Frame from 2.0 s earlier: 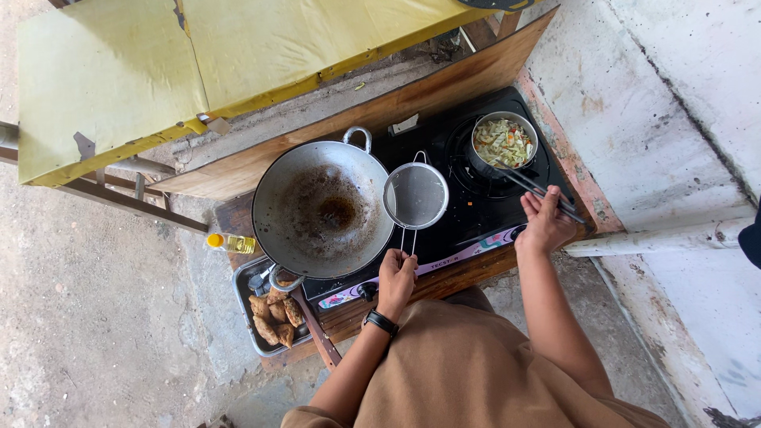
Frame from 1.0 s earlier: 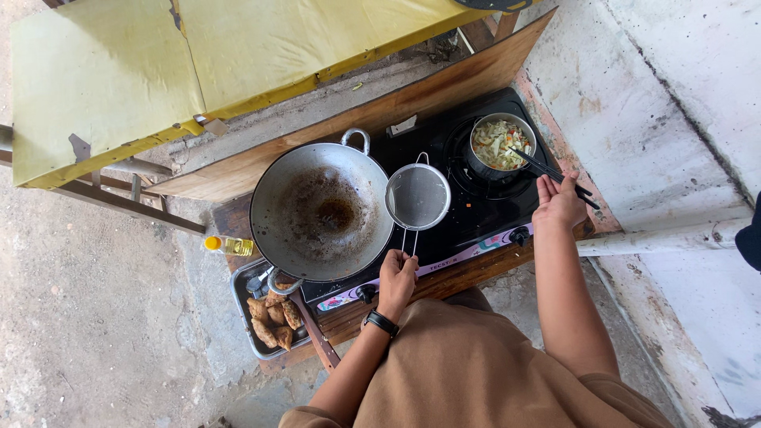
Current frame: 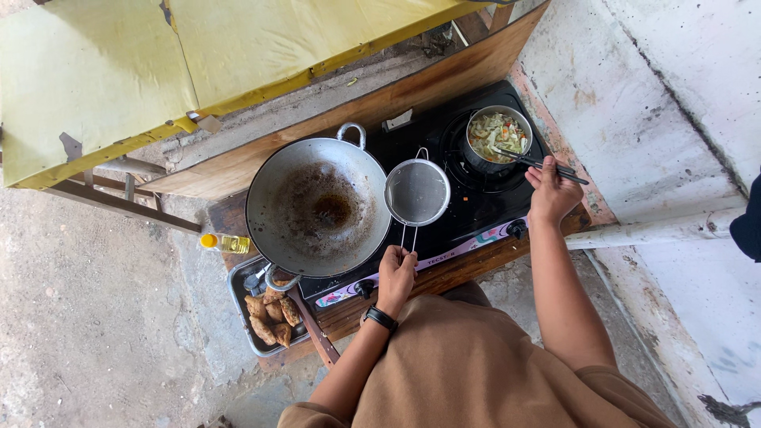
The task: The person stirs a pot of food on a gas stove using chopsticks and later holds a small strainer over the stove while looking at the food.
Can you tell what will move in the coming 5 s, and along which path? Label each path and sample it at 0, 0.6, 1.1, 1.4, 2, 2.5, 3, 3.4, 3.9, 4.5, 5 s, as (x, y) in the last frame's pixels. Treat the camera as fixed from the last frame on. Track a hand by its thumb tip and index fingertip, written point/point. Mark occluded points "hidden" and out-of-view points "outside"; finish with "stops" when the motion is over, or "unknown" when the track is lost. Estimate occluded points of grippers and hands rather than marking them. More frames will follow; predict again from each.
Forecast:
black chopstick: (540, 168) (593, 155) (522, 182) (492, 182) (499, 173) (495, 183) (495, 185) (496, 182) (496, 180) (553, 189) (595, 199)
black chopstick: (539, 163) (597, 153) (523, 179) (494, 180) (501, 170) (496, 180) (497, 181) (498, 179) (497, 176) (555, 185) (589, 182)
right hand: (552, 152)/(547, 154) (625, 178)/(604, 172) (529, 169)/(525, 171) (478, 174)/(479, 167) (484, 157)/(484, 156) (485, 168)/(486, 165) (501, 168)/(497, 169) (487, 168)/(490, 165) (486, 164)/(486, 163) (568, 183)/(557, 186) (613, 192)/(603, 188)

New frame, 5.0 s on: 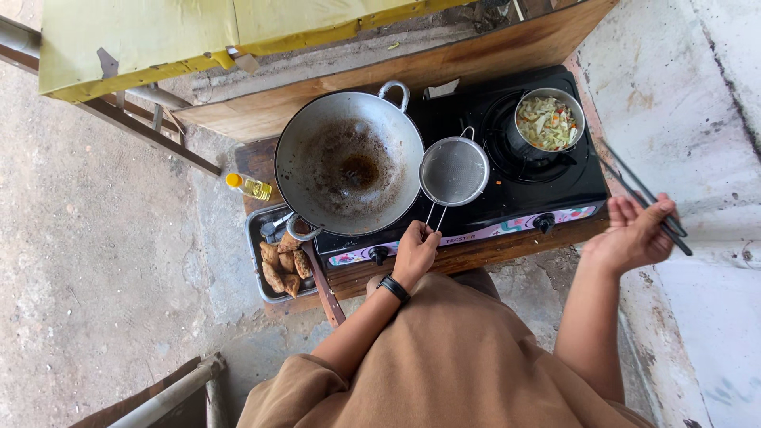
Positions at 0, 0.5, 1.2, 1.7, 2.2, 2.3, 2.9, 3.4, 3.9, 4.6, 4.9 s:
small metal mesh strainer: (453, 174) (469, 193) (475, 177) (492, 162) (494, 160) (492, 161) (490, 160) (492, 156) (495, 156) stops
black chopstick: (646, 207) (519, 222) (632, 195) (683, 120) (663, 74) (653, 71) (643, 62) (642, 73) (631, 77) (620, 70) (610, 51)
black chopstick: (643, 188) (514, 215) (623, 188) (649, 114) (617, 66) (607, 62) (587, 58) (585, 66) (578, 73) (572, 64) (564, 46)
left hand: (437, 231)/(431, 236) (445, 243)/(441, 247) (466, 230)/(460, 235) (499, 218)/(493, 225) (511, 213)/(506, 221) (511, 214)/(506, 222) (513, 212)/(509, 220) (513, 208)/(507, 216) (515, 207)/(510, 215) (517, 212)/(511, 220) (516, 214)/(511, 222)
right hand: (669, 202)/(657, 197) (527, 212)/(520, 209) (656, 192)/(635, 188) (665, 112)/(651, 107) (631, 56)/(611, 59) (619, 52)/(599, 54) (606, 43)/(589, 44) (602, 61)/(585, 60) (585, 78)/(576, 71) (574, 50)/(568, 55) (556, 26)/(558, 39)

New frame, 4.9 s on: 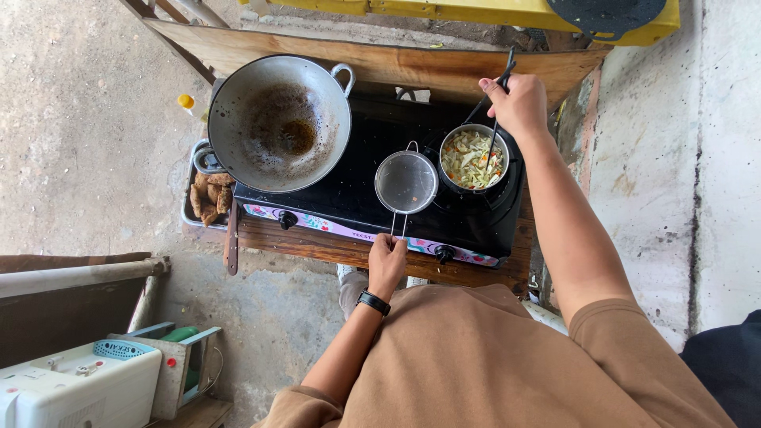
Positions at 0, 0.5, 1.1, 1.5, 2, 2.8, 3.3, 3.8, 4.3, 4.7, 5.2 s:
black chopstick: (498, 115) (492, 112) (512, 135) (523, 155) (528, 166) (516, 184) (503, 184) stops
black chopstick: (486, 97) (484, 99) (496, 108) (496, 108) (496, 108) (496, 108) (496, 108) (495, 109) (493, 109) stops
right hand: (477, 74)/(484, 88) (475, 80)/(479, 88) (509, 99)/(504, 111) (535, 126)/(525, 125) (533, 149)/(529, 141) (517, 168)/(516, 171) (519, 131)/(530, 112) (499, 106)/(508, 92) (497, 116)/(510, 87) (490, 157)/(507, 106) (502, 197)/(496, 110)

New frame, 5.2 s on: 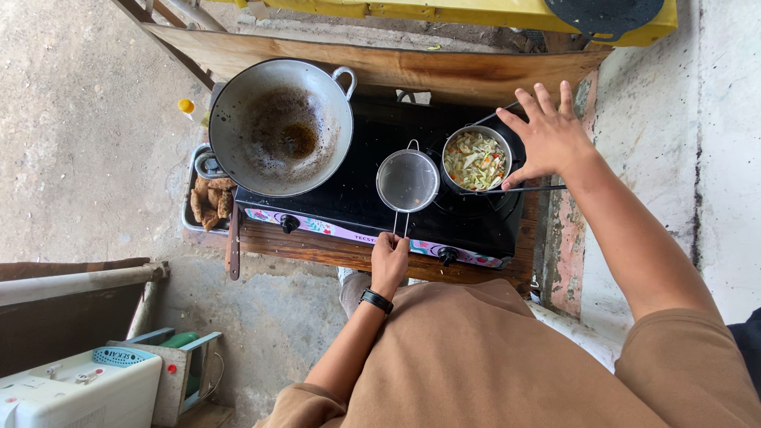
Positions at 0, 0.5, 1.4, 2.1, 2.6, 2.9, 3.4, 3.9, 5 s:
small metal mesh strainer: (408, 183) (411, 184) (409, 187) (411, 190) (411, 191) (418, 205) (426, 216) stops
black chopstick: (512, 190) (509, 190) (491, 194) (484, 200) (465, 193) (455, 191) (448, 186) (439, 180) (437, 188)
black chopstick: (490, 117) (506, 113) (503, 125) (515, 139) (518, 149) hidden hidden hidden (512, 177)
left hand: (405, 238)/(400, 243) (406, 239)/(401, 245) (405, 240)/(400, 246) (408, 243)/(402, 249) (408, 245)/(401, 251) (406, 254)/(399, 262) (409, 263)/(406, 271) (417, 266)/(414, 273) (410, 260)/(404, 267)
right hand: (506, 197)/(499, 111) (529, 204)/(504, 121) (510, 203)/(512, 146) (497, 213)/(518, 158) (472, 208)/(519, 161) (464, 205)/(518, 158) (453, 200)/(512, 166) (442, 197)/(505, 174) (463, 202)/(518, 185)

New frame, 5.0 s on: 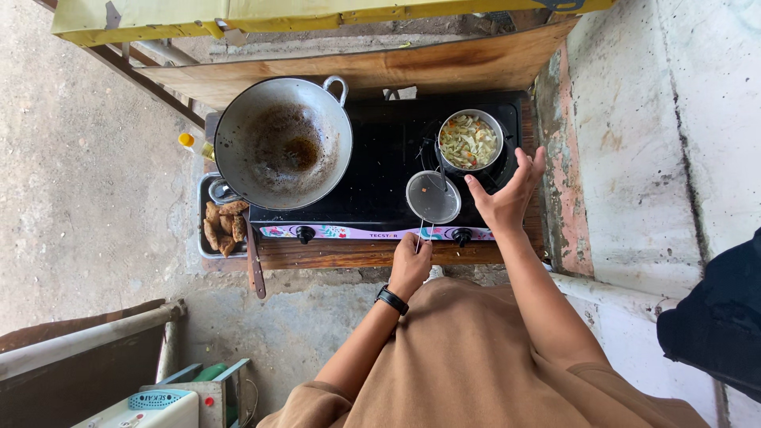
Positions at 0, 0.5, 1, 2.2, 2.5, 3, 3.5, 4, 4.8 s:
small metal mesh strainer: (433, 199) (427, 195) (409, 180) (397, 161) (396, 160) (397, 160) (400, 159) stops
black chopstick: (441, 169) (441, 169) (441, 169) (446, 168) (444, 167) (445, 167) (456, 170) (457, 166) (457, 163)
black chopstick: (511, 143) (518, 144) (513, 137) (508, 145) (508, 145) (510, 148) (513, 142) (517, 123) (517, 107)
left hand: (429, 240)/(425, 248) (423, 236)/(419, 243) (413, 221)/(409, 230) (390, 204)/(385, 209) (387, 202)/(383, 207) (390, 202)/(385, 206) (394, 201)/(388, 206) (397, 201)/(392, 207) (401, 199)/(396, 205)
right hand: (470, 176)/(518, 149) (530, 142)/(533, 132) (522, 141)/(523, 132) (447, 173)/(454, 168) (442, 170)/(450, 163) (445, 166)/(513, 156) (453, 172)/(513, 139) (461, 166)/(522, 122) (459, 172)/(523, 110)

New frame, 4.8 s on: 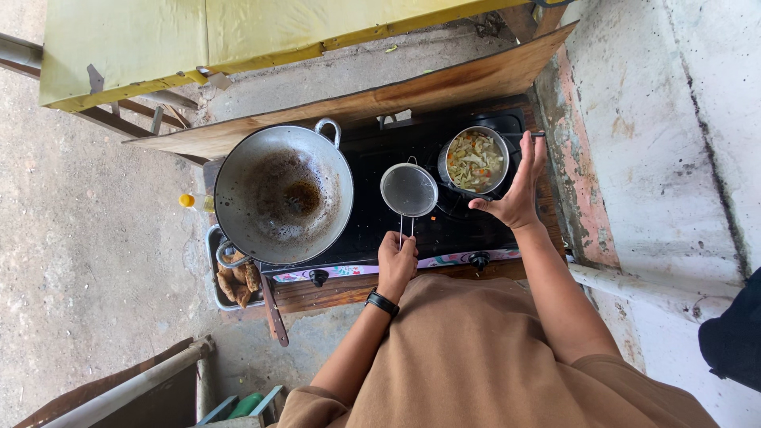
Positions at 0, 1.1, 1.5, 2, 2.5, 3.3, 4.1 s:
black chopstick: (523, 134) (520, 141) (519, 146) (518, 147) (512, 145) stops
right hand: (470, 206)/(530, 133) (464, 214)/(527, 145) (464, 215)/(528, 150) (471, 231)/(528, 175) (468, 200)/(512, 125) (475, 214)/(503, 145) (472, 210)/(503, 137)

